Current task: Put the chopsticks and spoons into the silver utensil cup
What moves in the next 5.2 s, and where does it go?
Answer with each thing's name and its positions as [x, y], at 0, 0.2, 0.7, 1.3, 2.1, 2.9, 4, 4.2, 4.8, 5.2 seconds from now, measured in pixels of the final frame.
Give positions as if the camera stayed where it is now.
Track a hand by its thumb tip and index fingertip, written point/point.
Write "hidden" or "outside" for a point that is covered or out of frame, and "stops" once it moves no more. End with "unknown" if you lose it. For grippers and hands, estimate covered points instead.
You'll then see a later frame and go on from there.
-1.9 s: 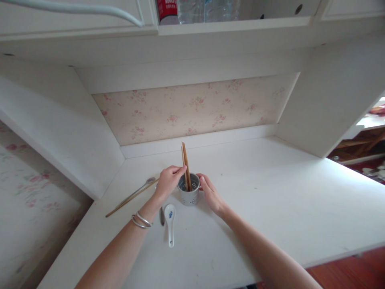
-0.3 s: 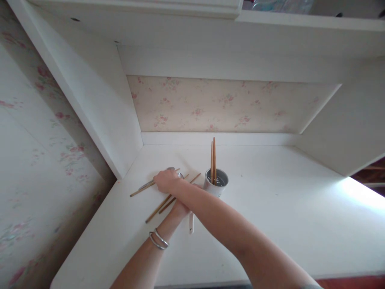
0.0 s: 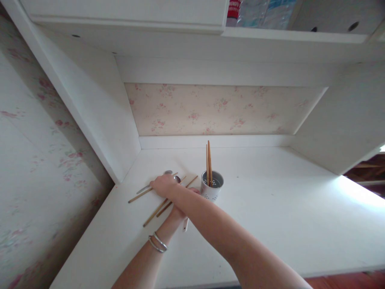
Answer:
wooden chopstick: [150, 189] [151, 190] [156, 173] [226, 150] [211, 164] hidden hidden hidden hidden hidden
wooden chopstick: [164, 203] [164, 203] [164, 203] [164, 203] [174, 193] [188, 162] [210, 164] hidden hidden hidden
wooden chopstick: [173, 201] [173, 201] [173, 201] [173, 201] [173, 201] [173, 201] [173, 201] [173, 201] [179, 196] [172, 190]
right hand: [157, 187]/[155, 187] [157, 188]/[155, 189] [161, 167]/[157, 167] [229, 149]/[225, 148] [215, 165]/[211, 166] [218, 195]/[220, 168] [216, 195]/[218, 172] [216, 193]/[220, 170] [183, 204]/[182, 204] [173, 202]/[175, 203]

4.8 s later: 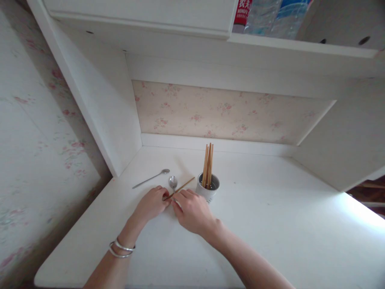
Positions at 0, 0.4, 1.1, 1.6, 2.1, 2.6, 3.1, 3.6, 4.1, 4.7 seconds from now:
wooden chopstick: [173, 194] [166, 188] [175, 167] [201, 163] [229, 157] [215, 165] [215, 164] hidden hidden hidden
long thin metal spoon: [152, 178] [152, 178] [152, 178] [152, 178] [152, 178] [152, 178] [152, 178] [155, 173] [192, 161] [200, 175]
left hand: [168, 197]/[169, 199] [157, 191]/[158, 192] [167, 178]/[170, 175] [179, 185]/[181, 187] [178, 186]/[178, 189] [178, 188]/[178, 190] [172, 184]/[172, 185] [159, 174]/[159, 177] [196, 155]/[192, 155] [206, 174]/[200, 171]
right hand: [175, 202]/[174, 202] [166, 199]/[168, 200] [170, 181]/[169, 180] [209, 155]/[206, 155] [230, 153]/[227, 153] [216, 168]/[213, 168] [223, 177]/[218, 177] [226, 180]/[220, 179] [224, 181]/[217, 178] [222, 183]/[215, 180]

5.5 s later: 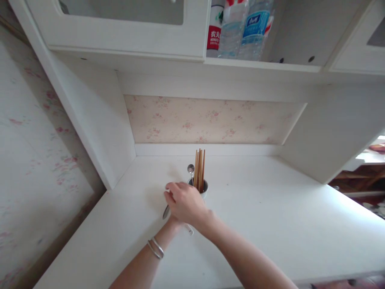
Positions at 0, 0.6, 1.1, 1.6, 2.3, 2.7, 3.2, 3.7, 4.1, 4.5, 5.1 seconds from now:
silver perforated utensil cup: [202, 193] [202, 193] [202, 193] [202, 193] [202, 193] [202, 193] [202, 193] [202, 193] [202, 193] [203, 196] [246, 175]
long thin metal spoon: [192, 176] [192, 176] [192, 176] [192, 176] [192, 176] [192, 176] [192, 176] [192, 176] [192, 176] [196, 175] [245, 157]
metal tablespoon: [167, 210] [168, 204] [196, 168] [207, 183] [206, 183] [206, 183] [206, 183] [206, 183] [206, 183] [209, 181] [256, 165]
white ceramic soup spoon: [189, 230] [189, 230] [189, 230] [189, 230] [189, 230] [180, 216] [184, 216] [197, 170] [202, 183] [204, 189] [244, 167]
bunch of chopsticks and spoons: hidden hidden hidden hidden hidden hidden hidden hidden hidden [204, 172] [252, 159]
right hand: [168, 193]/[167, 191] [162, 194]/[161, 191] [199, 168]/[194, 164] [209, 184]/[204, 183] [196, 202]/[201, 183] [196, 202]/[202, 184] [196, 202]/[202, 184] [196, 202]/[203, 184] [196, 202]/[202, 183] [200, 199]/[205, 184] [242, 172]/[249, 168]

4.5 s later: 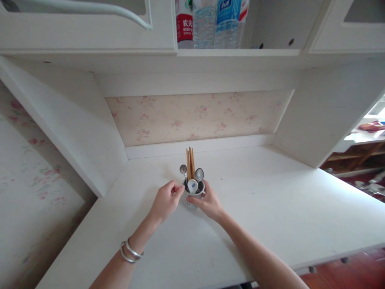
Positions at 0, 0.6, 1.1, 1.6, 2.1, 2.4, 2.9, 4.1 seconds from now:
silver perforated utensil cup: [195, 193] [238, 168] [240, 170] [239, 169] stops
long thin metal spoon: [185, 173] [235, 150] stops
metal tablespoon: [199, 178] [246, 157] stops
white ceramic soup spoon: [192, 187] [235, 160] stops
bunch of chopsticks and spoons: [191, 170] [241, 151] stops
left hand: [183, 187]/[177, 195] [183, 201]/[177, 208] [183, 201]/[177, 209] [183, 201]/[177, 209] [184, 202]/[179, 209] [184, 201]/[179, 209] [179, 202]/[181, 205] [180, 204]/[185, 206]
right hand: [190, 198]/[195, 181] [233, 166]/[240, 160] [234, 168]/[243, 161] [234, 168]/[245, 160] [246, 173]/[260, 164] [206, 190]/[206, 189] [177, 198]/[175, 200] [177, 200]/[176, 202]

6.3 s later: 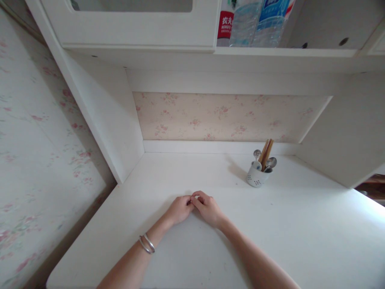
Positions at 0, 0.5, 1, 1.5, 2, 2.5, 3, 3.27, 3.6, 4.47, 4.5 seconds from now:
silver perforated utensil cup: [257, 177] [257, 177] [257, 177] [257, 177] [257, 177] [257, 177] [257, 177] [257, 177] [257, 177] [252, 174] [247, 175]
long thin metal spoon: [257, 157] [257, 157] [257, 157] [257, 157] [257, 157] [257, 157] [257, 157] [257, 157] [257, 157] [246, 156] [242, 155]
metal tablespoon: [270, 164] [270, 164] [270, 164] [270, 164] [270, 164] [270, 164] [270, 164] [270, 164] [270, 164] [260, 162] [256, 161]
white ceramic soup spoon: [257, 166] [257, 166] [257, 166] [257, 166] [257, 166] [257, 166] [257, 166] [257, 166] [257, 166] [249, 166] [246, 166]
bunch of chopsticks and spoons: [265, 157] [265, 157] [265, 157] [265, 157] [265, 157] [265, 157] [265, 157] [265, 157] [265, 157] [254, 156] [249, 155]
left hand: [194, 202]/[199, 205] [195, 202]/[200, 204] [194, 202]/[199, 205] [194, 203]/[200, 204] [194, 202]/[200, 204] [194, 202]/[200, 203] [195, 202]/[199, 204] [197, 201]/[198, 207] [198, 201]/[198, 207] [197, 195]/[197, 193] [196, 193]/[195, 190]
right hand: [193, 198]/[191, 200] [193, 198]/[191, 200] [193, 198]/[191, 200] [193, 198]/[191, 200] [193, 198]/[191, 200] [193, 198]/[191, 200] [193, 198]/[191, 200] [200, 191]/[198, 194] [259, 173]/[271, 176] [242, 174]/[253, 171] [240, 175]/[249, 171]

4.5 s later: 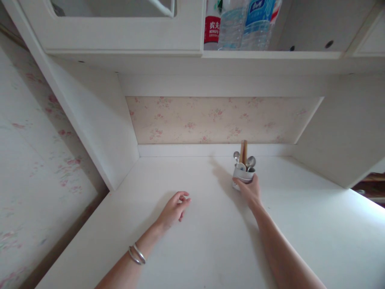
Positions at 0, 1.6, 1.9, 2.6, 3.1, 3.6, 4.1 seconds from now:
silver perforated utensil cup: [242, 178] [192, 197] [191, 196] [190, 203] [211, 217] [215, 221] [215, 221]
metal tablespoon: [250, 164] [164, 186] [164, 184] hidden hidden hidden hidden
white ceramic soup spoon: [241, 169] [169, 195] [168, 194] hidden hidden hidden hidden
bunch of chopsticks and spoons: [244, 157] [168, 191] [166, 190] [168, 180] [168, 174] [173, 159] [175, 162]
left hand: [189, 199]/[189, 196] [162, 180]/[164, 180] unknown
right hand: [235, 178]/[245, 174] [191, 198]/[187, 195] [192, 189]/[189, 195] [194, 192]/[187, 198] [214, 208]/[202, 211] [220, 217]/[206, 214] [220, 216]/[205, 214]

